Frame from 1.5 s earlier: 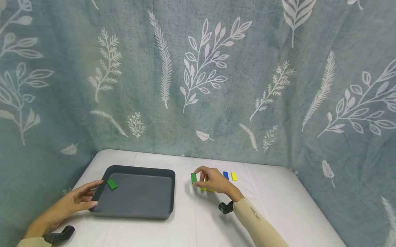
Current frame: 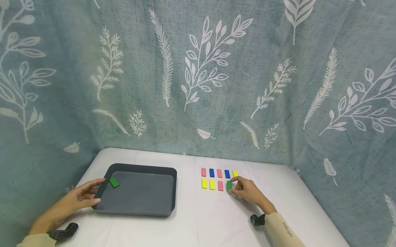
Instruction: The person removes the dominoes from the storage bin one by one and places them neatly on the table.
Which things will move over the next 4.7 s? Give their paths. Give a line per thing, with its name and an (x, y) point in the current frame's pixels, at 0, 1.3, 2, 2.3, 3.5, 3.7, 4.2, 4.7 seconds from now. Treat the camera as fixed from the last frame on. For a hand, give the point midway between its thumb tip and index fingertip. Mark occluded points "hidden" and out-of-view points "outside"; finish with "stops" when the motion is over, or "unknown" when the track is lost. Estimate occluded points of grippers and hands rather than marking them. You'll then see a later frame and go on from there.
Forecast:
right hand: (233, 184) (231, 176) (205, 169) (194, 168) (150, 170) (145, 171) (137, 175) (132, 178)

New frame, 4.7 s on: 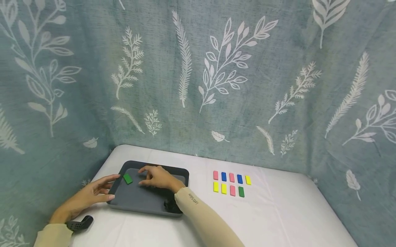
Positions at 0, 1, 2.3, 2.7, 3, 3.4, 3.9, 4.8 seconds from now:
green domino: (127, 178) (127, 178) (130, 180) (134, 176) (143, 174) (158, 171) (180, 171) (215, 173)
right hand: (145, 176) (140, 173) (136, 178) (140, 175) (149, 173) (164, 171) (184, 170) (219, 173)

